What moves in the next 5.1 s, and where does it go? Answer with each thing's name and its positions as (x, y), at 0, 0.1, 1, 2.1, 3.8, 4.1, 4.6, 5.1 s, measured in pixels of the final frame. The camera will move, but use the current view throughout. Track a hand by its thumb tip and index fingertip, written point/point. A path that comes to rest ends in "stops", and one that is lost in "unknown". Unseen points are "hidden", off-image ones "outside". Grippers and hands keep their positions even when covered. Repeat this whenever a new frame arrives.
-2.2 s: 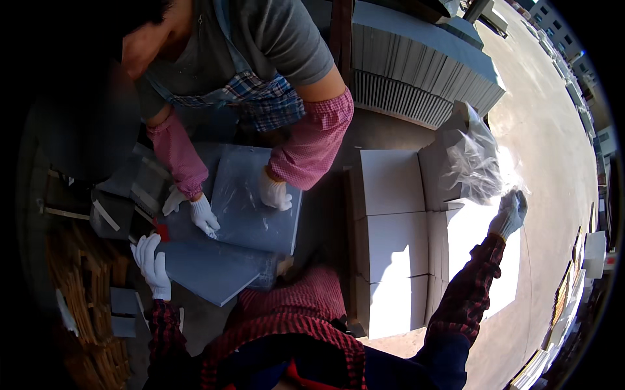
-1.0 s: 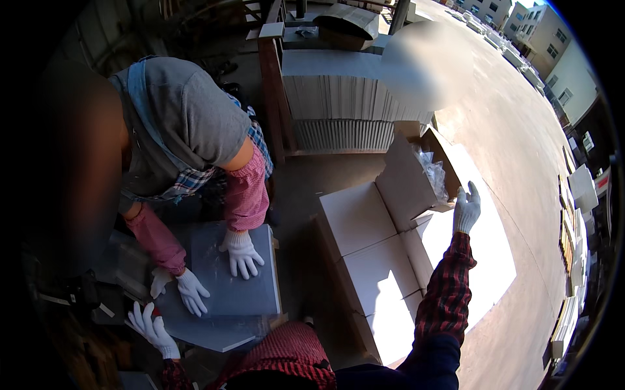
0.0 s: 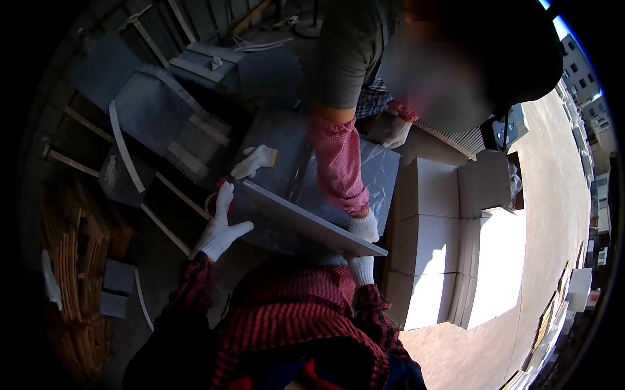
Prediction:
gray square stone tile: (298, 226) (304, 229) (299, 241) (339, 213) (340, 172) (336, 175) stops
left hand: (251, 223)/(226, 181) (258, 221)/(239, 178) (264, 223)/(260, 196) (293, 219)/(284, 206) (297, 192)/(284, 190) (295, 191)/(282, 189) (259, 245)/(266, 238) (201, 332)/(206, 331)
right hand: (342, 250)/(347, 240) (343, 252)/(348, 244) (344, 252)/(339, 246) (376, 264)/(374, 257) (377, 217)/(379, 215) (372, 208)/(368, 214) (389, 247)/(388, 252) (293, 263)/(298, 265)

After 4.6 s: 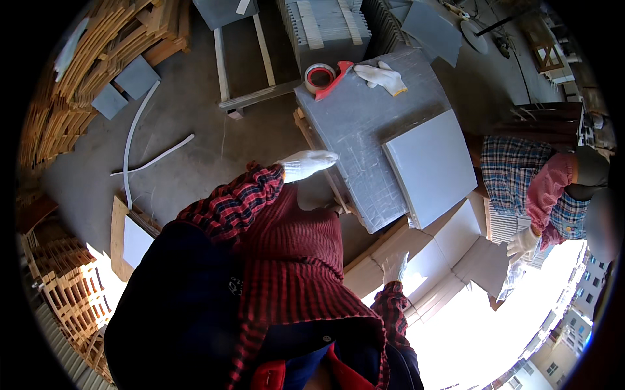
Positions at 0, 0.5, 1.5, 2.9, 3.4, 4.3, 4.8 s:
gray square stone tile: (229, 12) (229, 12) (229, 12) (233, 16) (244, 29) (231, 123) (297, 183)
loose white work glove: outside outside outside outside (204, 52) (198, 167) (285, 237)
left hand: (331, 160)/(336, 158) (181, 185)/(186, 186) (198, 84)/(204, 89) (206, 9)/(201, 5) (223, 19)/(221, 18) (179, 83)/(188, 92) (268, 136)/(273, 141)
right hand: (404, 251)/(396, 252) (333, 196)/(334, 201) (262, 60)/(264, 62) outside (206, 50)/(210, 57) (205, 172)/(205, 168) (285, 245)/(288, 238)

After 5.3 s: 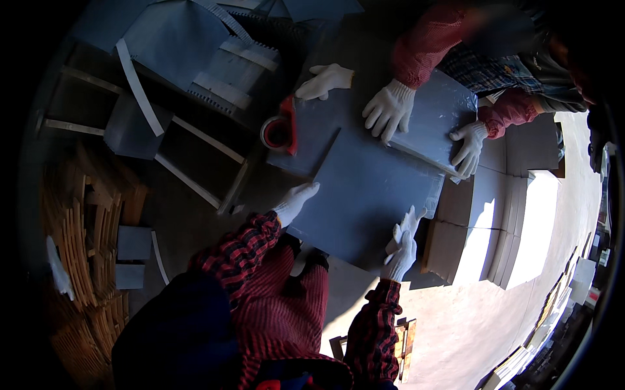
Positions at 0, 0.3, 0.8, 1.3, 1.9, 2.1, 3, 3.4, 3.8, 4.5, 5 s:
loose white work glove: (403, 232) (399, 227) (391, 202) (344, 150) (319, 147) (292, 225) (403, 213) (346, 247) (330, 243) (353, 255) (353, 288)
left hand: (315, 185)/(320, 190) (297, 204)/(297, 212) (298, 206)/(294, 211) (299, 210)/(293, 217) (280, 201)/(293, 206) (276, 196)/(299, 202) (298, 206)/(305, 214) (298, 205)/(302, 214) (294, 200)/(301, 211) (289, 205)/(301, 214) (308, 215)/(312, 221)
right hand: (409, 233)/(402, 231) (404, 231)/(399, 231) (394, 200)/(413, 187) (349, 148)/(368, 137) (327, 145)/(333, 129) (297, 228)/(296, 207) (408, 217)/(420, 205) (333, 255)/(345, 241) (333, 258)/(332, 242) (347, 266)/(353, 253) (355, 285)/(350, 283)

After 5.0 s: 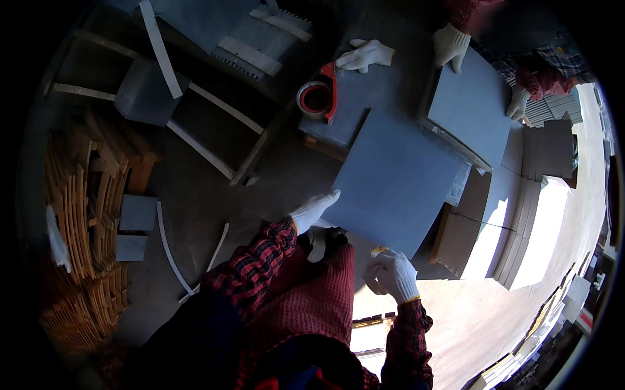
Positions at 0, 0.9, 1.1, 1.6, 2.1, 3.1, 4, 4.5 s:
gray square stone tile: (393, 182) (403, 191) (409, 198) (400, 203) (276, 239) (268, 47) (271, 41) (271, 41)
loose white work glove: (377, 270) (382, 81) stops
left hand: (336, 190)/(337, 197) (337, 207)/(315, 217) (348, 211)/(330, 223) (363, 218)/(347, 230) (250, 273)/(257, 276) (227, 51)/(228, 61) (233, 115)/(241, 115) (351, 108)/(358, 107)
right hand: (379, 267)/(374, 264) (437, 217)/(421, 221) (445, 218)/(430, 222) (453, 221)/(440, 227) (380, 227)/(375, 236) (328, 82)/(323, 83) (270, 112)/(271, 105) (376, 184)/(374, 180)

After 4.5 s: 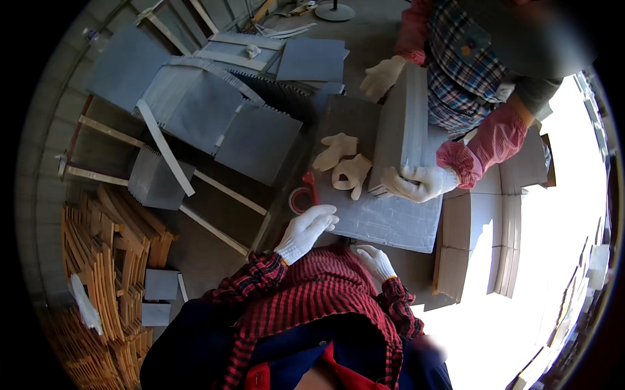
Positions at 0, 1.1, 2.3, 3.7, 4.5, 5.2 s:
white folding cardboard box: outside outside (294, 389) (308, 347) outside (360, 358)
left hand: (324, 218)/(330, 212) (316, 347)/(319, 340) (295, 383)/(305, 376) (323, 302)/(327, 289) (325, 375)/(333, 367) (300, 358)/(302, 317)
right hand: (359, 253)/(359, 248) (254, 354)/(253, 351) (266, 381)/(256, 378) (281, 358)/(281, 351) outside (412, 380)/(417, 369)

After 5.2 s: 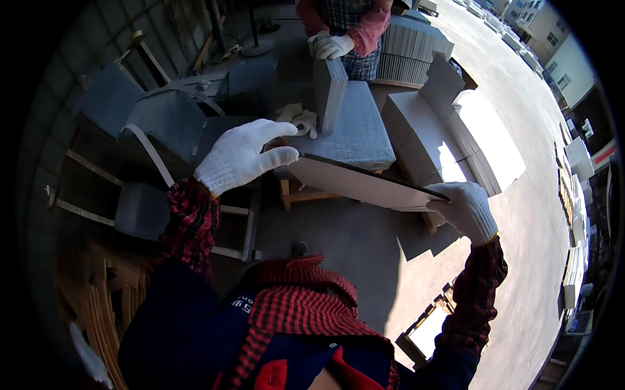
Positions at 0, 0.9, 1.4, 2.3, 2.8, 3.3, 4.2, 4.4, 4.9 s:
white folding cardboard box: (363, 185) (351, 89) (345, 87) (349, 118) (344, 143) (360, 111) (402, 100) (393, 102) (364, 108)
left hand: (298, 158)/(289, 135) (314, 80)/(310, 76) (305, 80)/(316, 71) (314, 110)/(311, 104) (307, 88)/(309, 81) (329, 121)/(331, 87) (317, 109)/(319, 98) (342, 121)/(331, 89) (329, 133)/(327, 116)
right hand: (434, 203)/(431, 194) (399, 86)/(395, 81) (383, 81)/(376, 73) (390, 116)/(391, 121) (377, 116)/(384, 128) (377, 88)/(384, 86) (446, 97)/(451, 80) (423, 104)/(425, 96) (390, 101)/(393, 95)

